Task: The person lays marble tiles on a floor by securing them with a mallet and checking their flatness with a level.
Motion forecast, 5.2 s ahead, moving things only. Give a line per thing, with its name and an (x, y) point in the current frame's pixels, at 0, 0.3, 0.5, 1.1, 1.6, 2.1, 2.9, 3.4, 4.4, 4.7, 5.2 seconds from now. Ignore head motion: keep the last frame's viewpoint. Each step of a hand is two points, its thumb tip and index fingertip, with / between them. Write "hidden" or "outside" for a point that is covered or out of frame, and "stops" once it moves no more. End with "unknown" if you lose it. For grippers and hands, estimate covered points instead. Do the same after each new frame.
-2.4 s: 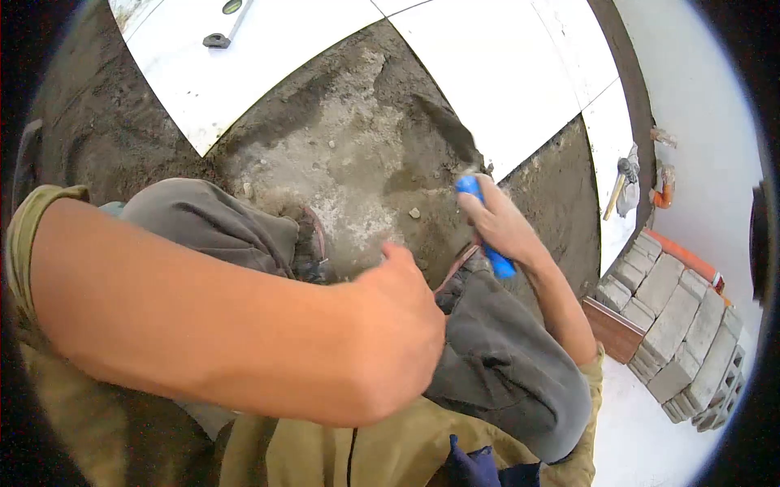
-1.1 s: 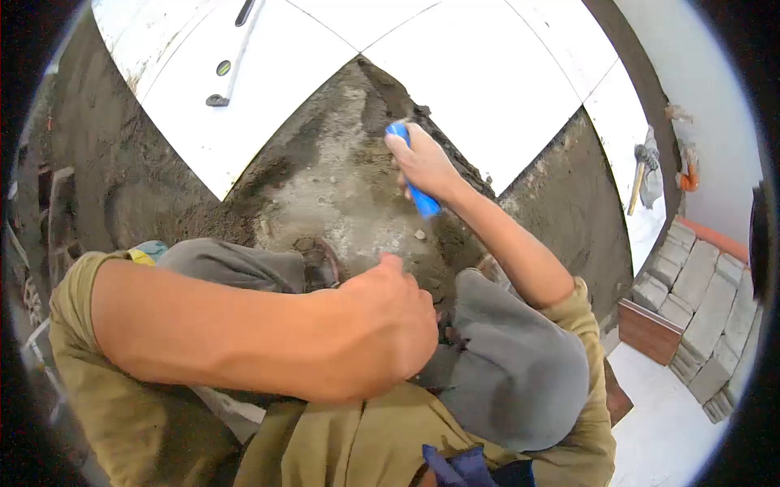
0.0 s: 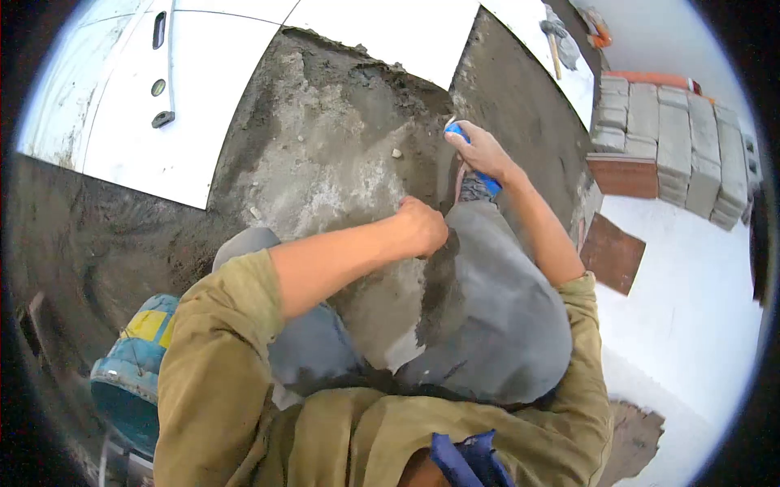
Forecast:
blue-handled pointed trowel: (451, 125) (451, 119) (474, 128) (502, 188) (435, 115) (376, 61) (321, 42) (333, 51) (417, 78) (449, 87) (521, 143)
left hand: (417, 249)/(418, 239) (415, 242)/(419, 234) (414, 238)/(415, 231) (433, 262)/(437, 253) (425, 266)/(431, 251) (410, 267)/(417, 250) (427, 249)/(421, 232) (422, 253)/(418, 237) (414, 253)/(422, 239) (414, 253)/(422, 243) (408, 258)/(410, 249)
right hand: (448, 134)/(451, 134) (454, 130)/(458, 130) (473, 137)/(475, 134) (489, 199)/(495, 199) (428, 120)/(430, 125) (364, 85)/(376, 84) (324, 60)/(346, 59) (349, 74)/(363, 66) (436, 99)/(443, 90) (463, 107)/(470, 99) (527, 161)/(533, 149)

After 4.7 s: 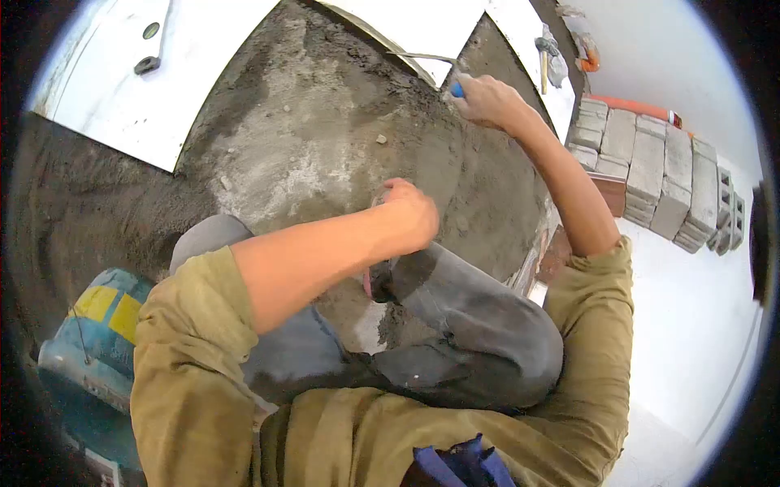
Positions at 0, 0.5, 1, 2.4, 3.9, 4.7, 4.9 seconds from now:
blue-handled pointed trowel: (455, 78) (513, 144) (445, 138) (225, 106) outside outside outside
left hand: (399, 240)/(406, 230) (395, 243)/(397, 235) (412, 243)/(417, 228) (415, 271)/(406, 239) (384, 262)/(395, 232) (386, 272)/(394, 247) (394, 276)/(397, 253)
right hand: (466, 99)/(472, 94) (517, 161)/(523, 151) (436, 148)/(450, 145) (240, 125)/(248, 99) outside outside (403, 14)/(422, 16)

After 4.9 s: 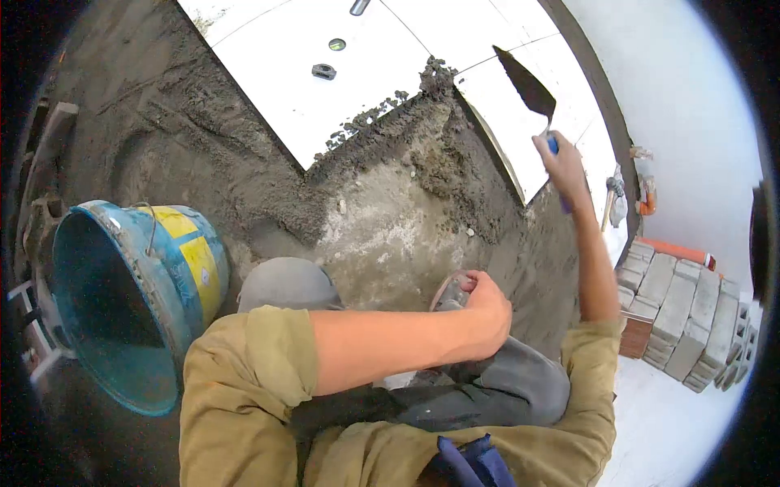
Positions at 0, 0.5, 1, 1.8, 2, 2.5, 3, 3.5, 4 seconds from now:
blue-handled pointed trowel: (548, 128) (493, 98) (395, 182) (381, 150) (402, 135) (454, 101) (446, 102) (476, 79) (506, 74)
left hand: (467, 330)/(472, 315) (467, 331)/(472, 316) (465, 338)/(469, 318) (466, 337)/(466, 311) (464, 336)/(466, 311) (462, 317)/(467, 300) (461, 303)/(462, 293) (471, 305)/(474, 299) (470, 304)/(469, 299)
right hand: (531, 139)/(541, 144) (479, 102)/(492, 106) (395, 194)/(407, 181) (409, 160)/(389, 145) (428, 147)/(407, 133) (480, 112)/(451, 99) (461, 112)/(456, 107) (494, 84)/(491, 82) (521, 85)/(515, 79)

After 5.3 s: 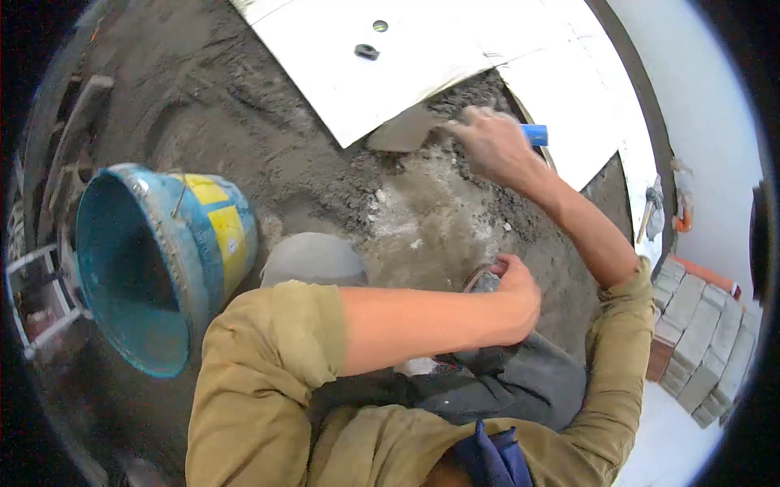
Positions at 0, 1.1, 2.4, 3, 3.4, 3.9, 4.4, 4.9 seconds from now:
blue-handled pointed trowel: (448, 127) (547, 86) (531, 144) (524, 139) (537, 149) (534, 137) (500, 164) (474, 160)
left hand: (490, 320)/(499, 304) (493, 309)/(492, 304) (491, 329)/(493, 314) (488, 320)/(489, 307) (497, 328)/(499, 312) (521, 322)/(522, 303) (503, 335)/(505, 316) (493, 343)/(500, 320)
right hand: (475, 137)/(455, 121) (551, 98)/(551, 96) (521, 147)/(530, 148) (513, 141)/(522, 144) (526, 155)/(533, 155) (525, 150)/(534, 149) (496, 172)/(508, 170) (465, 182)/(479, 173)

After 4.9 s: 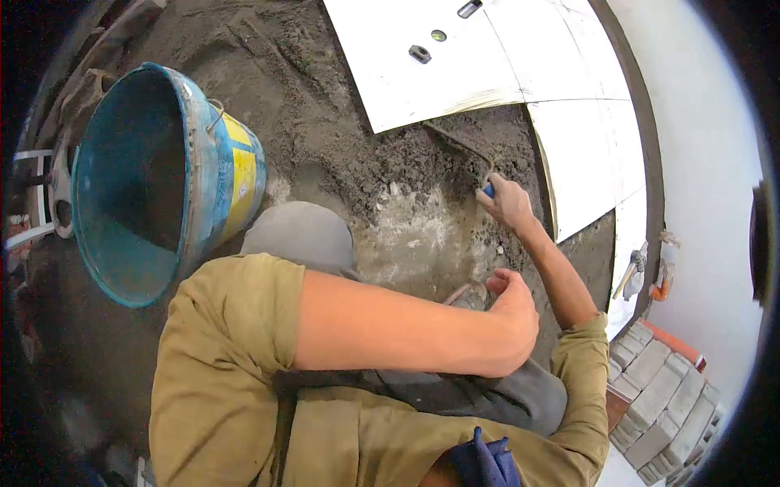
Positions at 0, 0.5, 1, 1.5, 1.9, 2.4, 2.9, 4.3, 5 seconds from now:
blue-handled pointed trowel: (490, 178) (466, 193) (471, 226) (495, 172) (454, 141) (558, 120) (571, 175) (487, 237) (398, 241)
left hand: (484, 341)/(492, 321) (470, 345)/(485, 324) (475, 342)/(477, 327) (477, 333)/(478, 317) (486, 333)/(487, 317) (483, 316)/(484, 306) (472, 307)/(478, 298) (437, 446)/(444, 421) (114, 244)/(86, 245)
right hand: (478, 195)/(491, 191) (467, 213)/(472, 198) (471, 238)/(476, 224) (502, 195)/(505, 180) (475, 152)/(468, 142) (568, 130)/(563, 125) (573, 192)/(574, 190) (483, 245)/(490, 233) (406, 247)/(416, 236)

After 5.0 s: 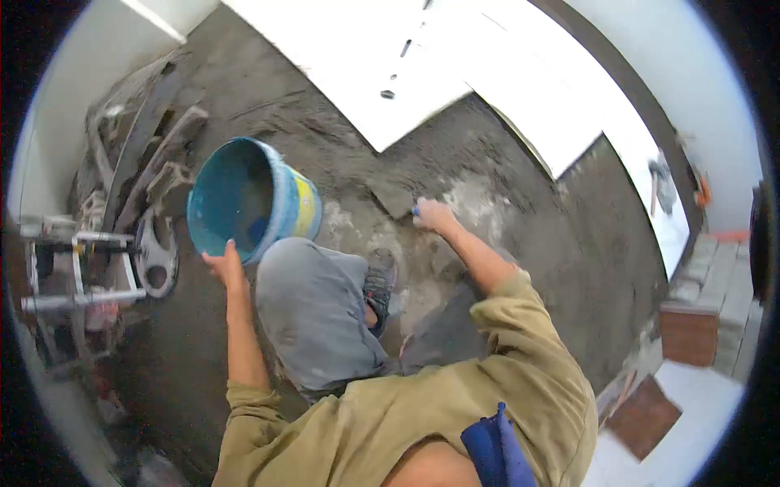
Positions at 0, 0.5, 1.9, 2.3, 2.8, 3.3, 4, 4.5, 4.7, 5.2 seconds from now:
blue-handled pointed trowel: (414, 211) (476, 169) (330, 115) (316, 88) (328, 95) (349, 111) (349, 129) (360, 155) (383, 132) (376, 133)
left hand: (224, 240)/(200, 247) (187, 251)/(173, 237) (193, 290)/(185, 290) (194, 292)/(186, 295) (194, 294)/(187, 296) (193, 293)/(185, 297) (194, 299)/(191, 302) (191, 286)/(186, 287) (192, 286)/(186, 285) (192, 299)/(188, 300)
right hand: (419, 212)/(427, 205) (462, 167)/(465, 175) (333, 124)/(339, 122) (323, 90)/(326, 87) (338, 97)/(336, 92) (359, 111)/(351, 109) (367, 124)/(353, 124) (373, 139)/(358, 147) (396, 122)/(381, 128) (381, 110)/(369, 122)

